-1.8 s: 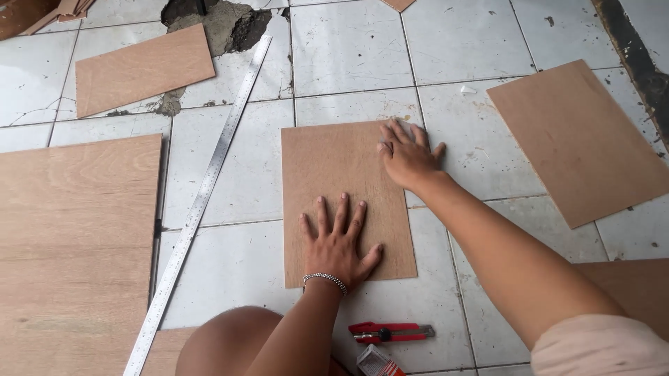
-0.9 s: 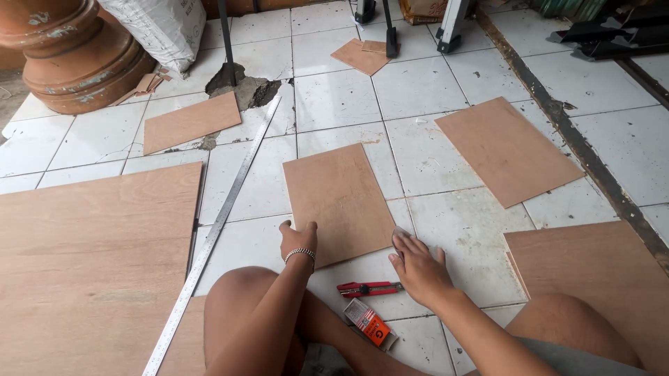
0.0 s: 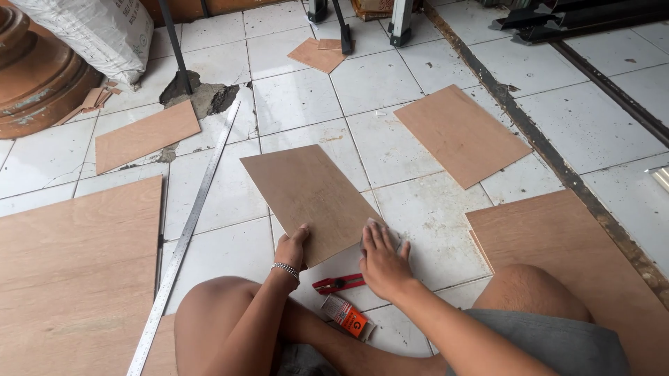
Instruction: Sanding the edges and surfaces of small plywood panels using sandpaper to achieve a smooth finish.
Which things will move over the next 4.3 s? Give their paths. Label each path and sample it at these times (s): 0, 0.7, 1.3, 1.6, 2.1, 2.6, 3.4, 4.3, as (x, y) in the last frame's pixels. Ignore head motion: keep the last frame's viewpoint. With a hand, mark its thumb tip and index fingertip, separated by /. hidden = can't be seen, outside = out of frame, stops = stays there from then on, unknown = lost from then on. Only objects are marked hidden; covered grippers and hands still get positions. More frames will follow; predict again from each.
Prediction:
small plywood panel: (313, 200) (338, 196) (339, 188) (328, 183) (333, 200) (334, 202) (340, 206) (341, 204)
folded piece of sandpaper: (374, 232) (352, 232) (391, 237) (368, 236) (347, 217) (370, 225) stops
left hand: (310, 226)/(302, 235) (316, 222)/(312, 232) (254, 213)/(305, 203) (308, 208)/(309, 210) (295, 224)/(294, 223) (309, 219)/(305, 223) (311, 224)/(304, 226) (314, 220)/(311, 220)
right hand: (367, 257)/(365, 230) (336, 252)/(327, 233) (388, 220)/(399, 225) (360, 233)/(363, 226) (352, 238)/(337, 216) (360, 252)/(352, 222) (371, 253)/(353, 218) (364, 258)/(359, 219)

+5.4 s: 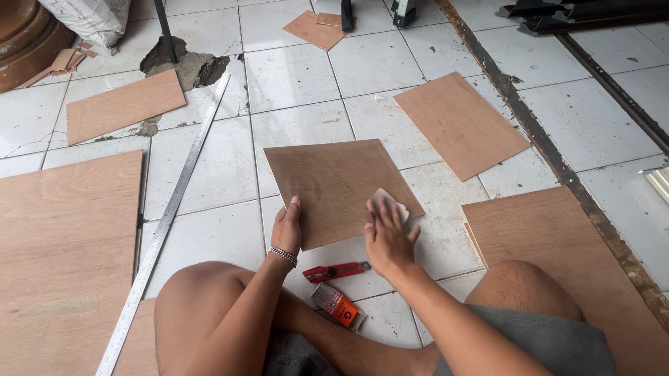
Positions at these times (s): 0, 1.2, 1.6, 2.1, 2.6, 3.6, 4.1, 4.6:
small plywood panel: (342, 191) (343, 193) (343, 193) (347, 194) (351, 197) (333, 188) (344, 204) (354, 210)
folded piece of sandpaper: (389, 207) (363, 215) (416, 207) (419, 203) (404, 203) (327, 223) (411, 226) (341, 240)
left hand: (299, 196)/(299, 205) (299, 199)/(296, 208) (304, 199)/(301, 205) (307, 200)/(306, 207) (305, 202)/(305, 212) (301, 206)/(299, 211) (310, 224)/(314, 231) (297, 225)/(313, 240)
right hand: (370, 222)/(370, 200) (345, 238)/(339, 210) (394, 213)/(399, 199) (396, 210)/(408, 198) (387, 218)/(389, 201) (333, 268)/(310, 227) (398, 259)/(399, 223) (339, 289)/(322, 244)

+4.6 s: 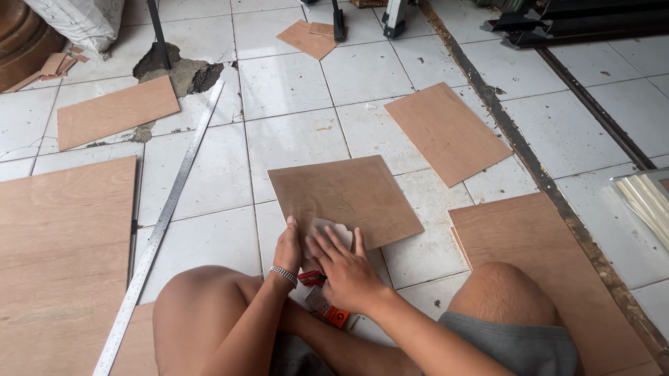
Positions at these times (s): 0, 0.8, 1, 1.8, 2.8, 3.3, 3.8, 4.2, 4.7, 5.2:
small plywood panel: (344, 206) (342, 203) (344, 202) (345, 188) (313, 181) (314, 183) (317, 184) (316, 184) (319, 183) (312, 183)
folded piece of sandpaper: (331, 234) (417, 215) (357, 222) (423, 207) (383, 210) (392, 211) (382, 218) (384, 212) (370, 216) (383, 203)
left hand: (289, 220)/(304, 235) (291, 206)/(296, 216) (292, 205)/(298, 215) (246, 196)/(303, 188) (305, 208)/(309, 221) (307, 211)/(309, 223) (310, 211)/(312, 224) (320, 214)/(315, 227) (319, 212)/(314, 224) (320, 211)/(315, 222)
right hand: (329, 281)/(313, 238) (390, 243)/(409, 206) (337, 273)/(341, 219) (404, 215)/(410, 211) (373, 235)/(375, 205) (379, 235)/(382, 209) (370, 243)/(371, 215) (374, 235)/(378, 212) (360, 234)/(363, 215) (380, 214)/(386, 202)

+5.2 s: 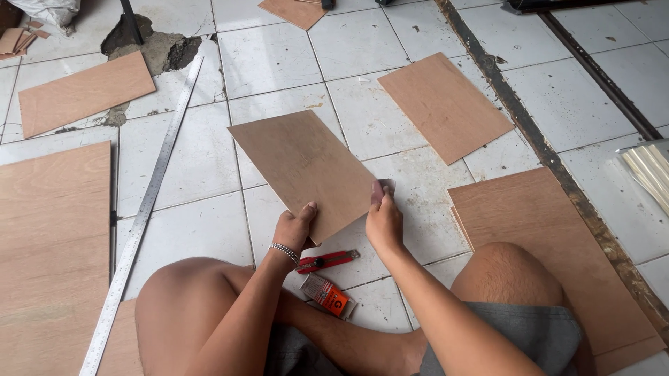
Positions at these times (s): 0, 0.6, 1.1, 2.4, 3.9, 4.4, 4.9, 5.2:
small plywood panel: (305, 173) (309, 173) (303, 171) (353, 166) (336, 182) (335, 162) (337, 164) (343, 170)
folded piece of sandpaper: (382, 192) (329, 220) (374, 194) (412, 198) (331, 236) (390, 189) (390, 183) (375, 186)
left hand: (315, 203)/(311, 214) (298, 201)/(303, 217) (301, 199)/(303, 216) (265, 183)/(302, 173) (300, 194)/(291, 205) (275, 143)/(286, 177) (290, 148)/(284, 170) (298, 156)/(293, 174)
right hand: (379, 204)/(385, 192) (330, 245)/(320, 220) (371, 226)/(366, 196) (393, 199)/(396, 203) (347, 240)/(332, 209) (396, 211)/(389, 189) (393, 205)/(396, 182) (360, 203)/(367, 180)

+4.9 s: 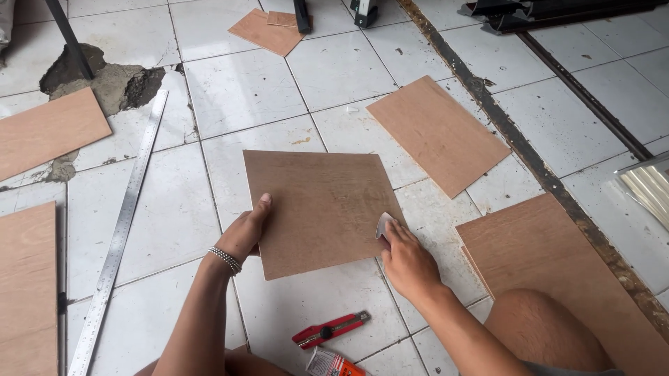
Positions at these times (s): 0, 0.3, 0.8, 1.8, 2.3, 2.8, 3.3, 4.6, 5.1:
small plywood panel: (324, 209) (333, 219) (328, 224) (331, 228) (328, 227) (320, 223) stops
folded piece of sandpaper: (385, 228) (369, 234) (389, 222) (352, 208) (361, 191) (389, 224) (368, 260) (380, 253) (383, 257)
left hand: (271, 198)/(264, 218) (282, 210)/(276, 226) (283, 222)/(276, 221) (287, 215)/(277, 216) (286, 215)/(274, 216) (279, 197)/(267, 206) (273, 201)/(263, 207) stops
right hand: (391, 253)/(390, 225) (356, 255)/(360, 226) (373, 237)/(384, 214) (330, 224)/(340, 204) (340, 203)/(350, 183) (375, 237)/(383, 217) (373, 288)/(362, 251) (382, 282)/(372, 243) (384, 280)/(377, 247)

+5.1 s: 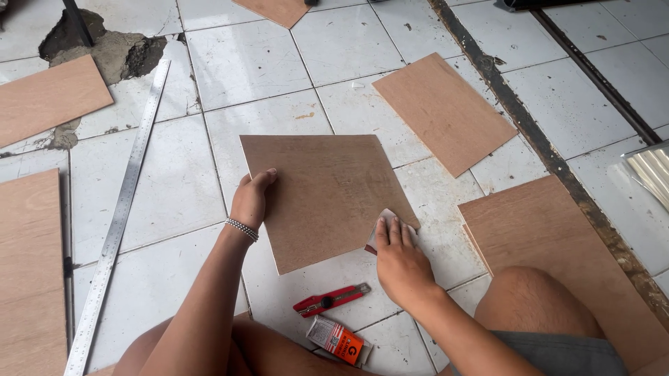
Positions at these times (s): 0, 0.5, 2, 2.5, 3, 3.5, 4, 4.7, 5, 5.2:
small plywood panel: (328, 197) (327, 196) (324, 195) (326, 189) (325, 188) (314, 186) (316, 183) (311, 190) stops
folded piece of sandpaper: (388, 230) (404, 213) (400, 190) (349, 180) (344, 162) (360, 134) (348, 128) (392, 220) (391, 227) (381, 229)
left hand: (281, 172)/(270, 177) (278, 176)/(275, 182) (274, 177)/(268, 171) (269, 172)/(248, 146) (265, 172)/(244, 147) (255, 156)/(246, 144) (251, 151)/(244, 141) (238, 157)/(230, 144) (238, 166)/(228, 153) (239, 163)/(230, 151)
right hand: (389, 251)/(383, 220) (407, 239)/(399, 207) (384, 198)/(396, 187) (326, 199)/(335, 178) (328, 180)/(333, 158) (338, 139)/(351, 127) (327, 133)/(338, 120) (389, 243)/(390, 218) (387, 253)/(386, 222) (377, 258)/(371, 224)

